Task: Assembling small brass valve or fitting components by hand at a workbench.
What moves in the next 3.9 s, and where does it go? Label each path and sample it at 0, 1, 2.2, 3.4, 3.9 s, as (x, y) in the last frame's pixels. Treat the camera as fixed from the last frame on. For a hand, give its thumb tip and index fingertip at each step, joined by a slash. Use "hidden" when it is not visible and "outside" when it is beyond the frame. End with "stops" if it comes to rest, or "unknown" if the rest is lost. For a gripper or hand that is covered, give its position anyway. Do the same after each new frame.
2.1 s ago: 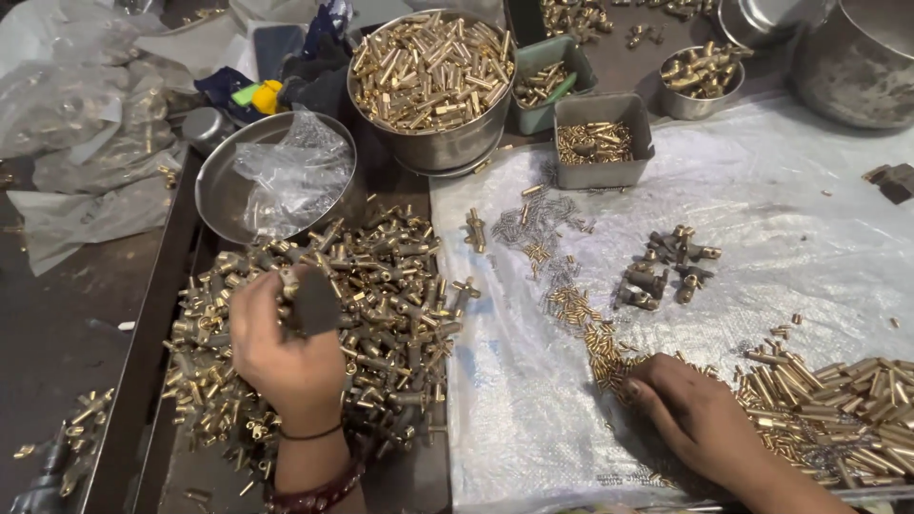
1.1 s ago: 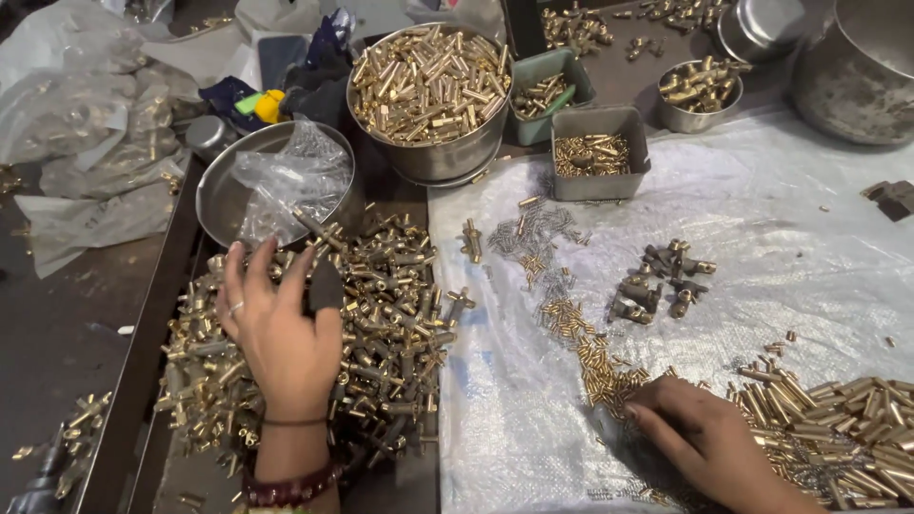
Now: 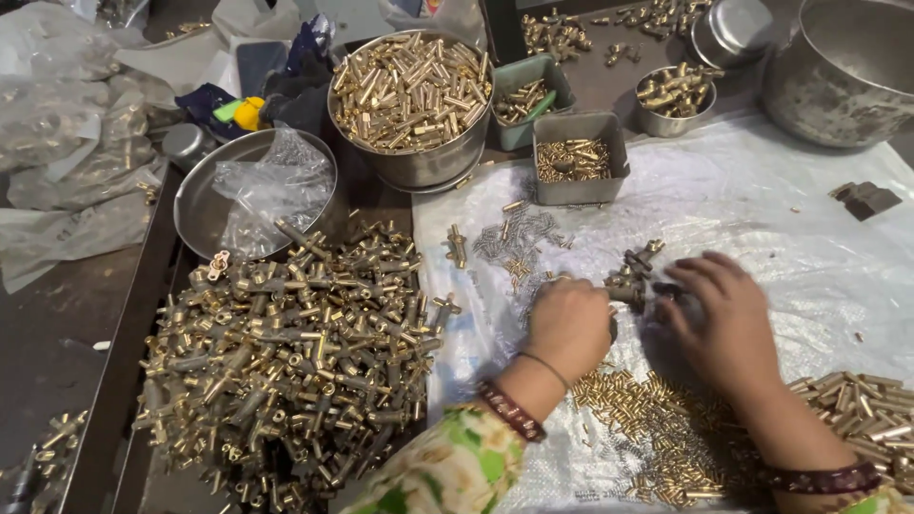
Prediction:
brass valve body: (617, 293) (598, 372) (545, 352) (572, 365) (571, 374)
brass valve body: (667, 291) (668, 305) (558, 339) (584, 351) hidden
left hand: (594, 320)/(596, 312) (601, 394)/(593, 326) (568, 354)/(572, 327) (594, 377)/(600, 357) (605, 390)/(596, 357)
right hand: (664, 305)/(670, 270) (682, 336)/(690, 292) (598, 421)/(578, 386) (648, 392)/(648, 368) (590, 376)/(586, 368)

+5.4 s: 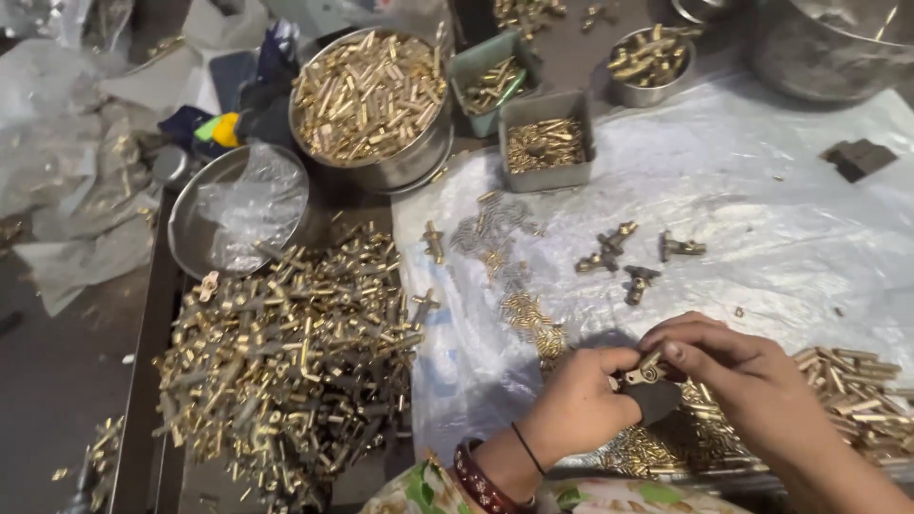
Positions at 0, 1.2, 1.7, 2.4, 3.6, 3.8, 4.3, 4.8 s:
brass valve body: (643, 373) (591, 353) (587, 361) (592, 372) (599, 370) (603, 368) (611, 385) (611, 389)
brass valve body: (654, 360) (599, 336) (592, 345) (596, 358) hidden hidden (616, 374) (618, 378)
left hand: (639, 401)/(652, 372) (602, 316)/(624, 351) (575, 306)/(609, 344) (588, 315)/(613, 367) (597, 329)/(616, 357) (592, 339)/(606, 346) (612, 330)/(641, 350) (607, 324)/(651, 355)
right hand: (674, 350)/(652, 347) (677, 319)/(672, 294) (663, 372)/(659, 349) (655, 374)/(643, 349) (618, 371)/(622, 358) (622, 369)/(626, 354) (627, 355)/(623, 360) (634, 356)/(620, 360)

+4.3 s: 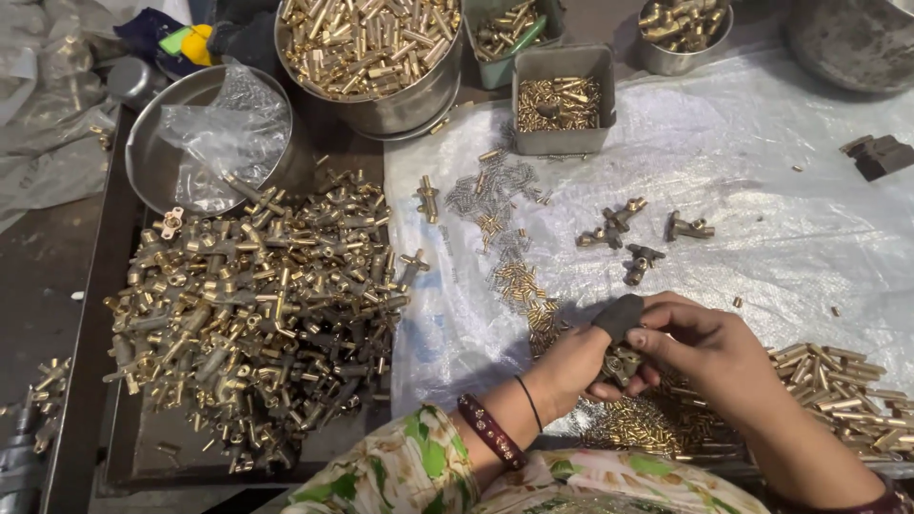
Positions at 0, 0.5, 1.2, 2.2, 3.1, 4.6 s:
brass valve body: (618, 364) (621, 368) (569, 332) (576, 337) (561, 351) (530, 310)
brass valve body: (626, 354) (630, 358) (574, 316) (581, 321) hidden (529, 289)
left hand: (629, 309)/(654, 332) (628, 302)/(667, 339) (566, 283)/(594, 319) (567, 285)/(589, 318) (563, 315)/(580, 330) (498, 269)/(556, 299)
right hand: (639, 336)/(632, 340) (646, 337)/(630, 340) (632, 331)/(620, 312) (604, 333)/(605, 311) (583, 351)/(583, 335) (633, 386)/(624, 352)

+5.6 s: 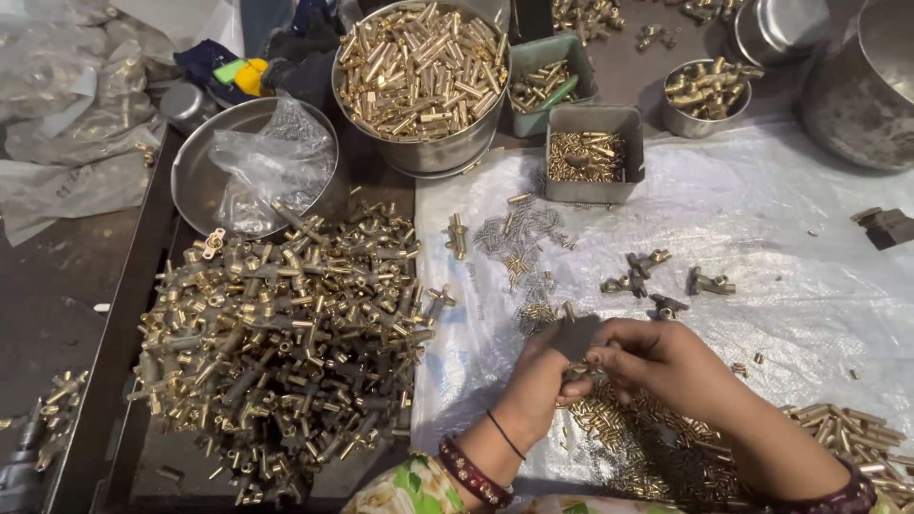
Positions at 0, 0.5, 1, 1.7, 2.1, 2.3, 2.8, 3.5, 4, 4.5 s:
brass valve body: (578, 366) (538, 334) (543, 342) (557, 354) (565, 351) (570, 355) (574, 368) hidden hidden hidden
brass valve body: (620, 286) (620, 286) (620, 286) (620, 286) (620, 286) (620, 286) (620, 286) (620, 286) (633, 269) (599, 348)
left hand: (569, 316)/(598, 339) (532, 303)/(544, 304) (534, 310)/(550, 315) (552, 319)/(564, 321) (555, 326)/(566, 329) (559, 331)/(569, 331) (573, 335)/(573, 337) (246, 294)/(168, 258) (627, 297)/(631, 278) (620, 367)/(617, 351)
right hand: (600, 360)/(587, 348) (595, 382)/(590, 364) (605, 381)/(599, 364) (598, 382)/(592, 367) (605, 368)/(596, 348) (588, 377)/(585, 361) (590, 383)/(590, 364) (638, 360)/(638, 345) (723, 322)/(726, 286) (696, 381)/(677, 353)

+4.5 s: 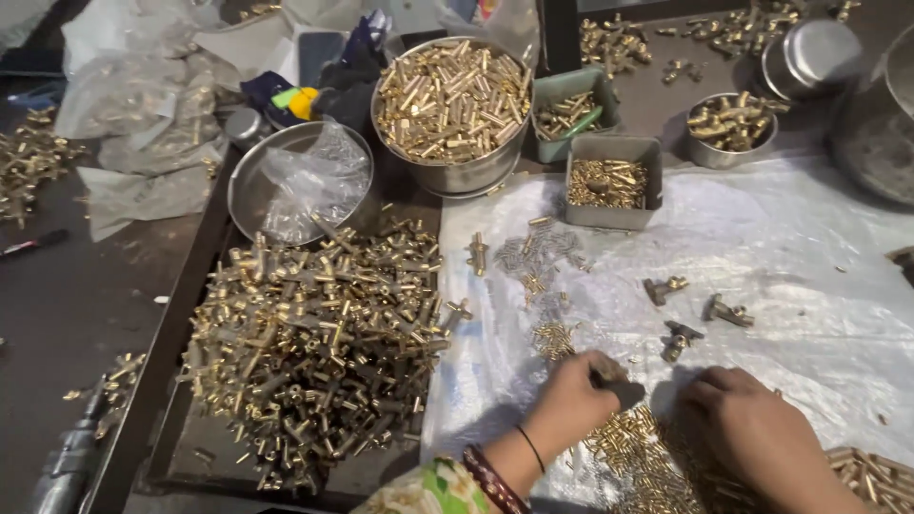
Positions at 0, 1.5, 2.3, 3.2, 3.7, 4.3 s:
brass valve body: (606, 376) (638, 398) (648, 411) (603, 404) (592, 395) (586, 386)
left hand: (623, 395)/(621, 379) (644, 425)/(672, 405) (644, 441)/(658, 414) (613, 371)/(624, 400) (592, 355)/(607, 388) (590, 343)/(603, 386)
right hand: (700, 414)/(682, 384) (832, 444)/(835, 424) (682, 395)/(674, 387) (760, 375)/(754, 360) (645, 377)/(629, 356) (615, 406)/(607, 386)

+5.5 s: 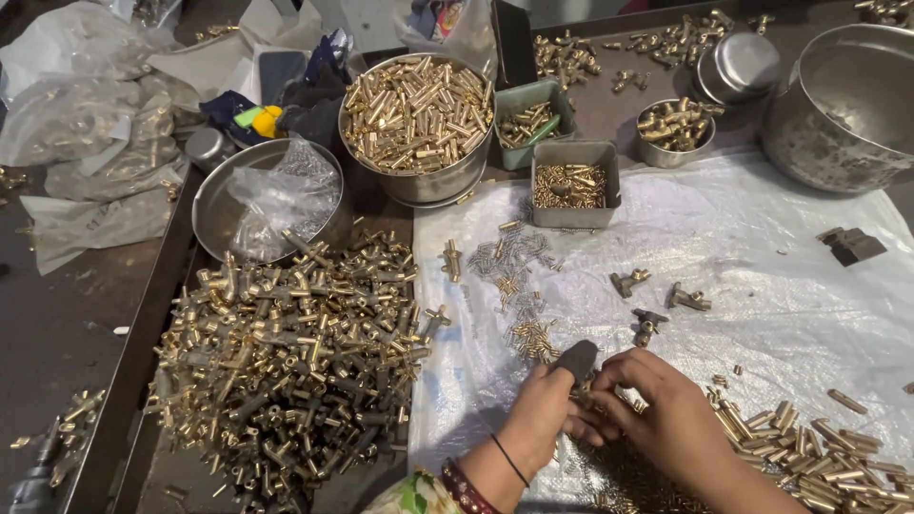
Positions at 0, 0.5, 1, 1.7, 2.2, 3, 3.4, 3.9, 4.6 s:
brass valve body: (586, 397) (599, 413) (544, 355) (528, 351) (576, 385) stops
brass valve body: (647, 326) (658, 339) (557, 348) (528, 336) (584, 365) (600, 373) (597, 370) (586, 382) (589, 380)
left hand: (576, 363)/(591, 378) (596, 377)/(617, 378) (536, 333)/(550, 319) (540, 357)/(544, 323) (597, 405)/(601, 390) (614, 403)/(620, 384) (619, 397)/(628, 378) (612, 401)/(623, 379) (597, 411)/(616, 386)
right hand: (605, 396)/(610, 381) (666, 348)/(668, 333) (640, 391)/(639, 378) (584, 373)/(582, 352) (597, 385)/(598, 374) (758, 362)/(761, 339) (852, 432)/(867, 421) (694, 367)/(691, 354) (639, 396)/(630, 380)

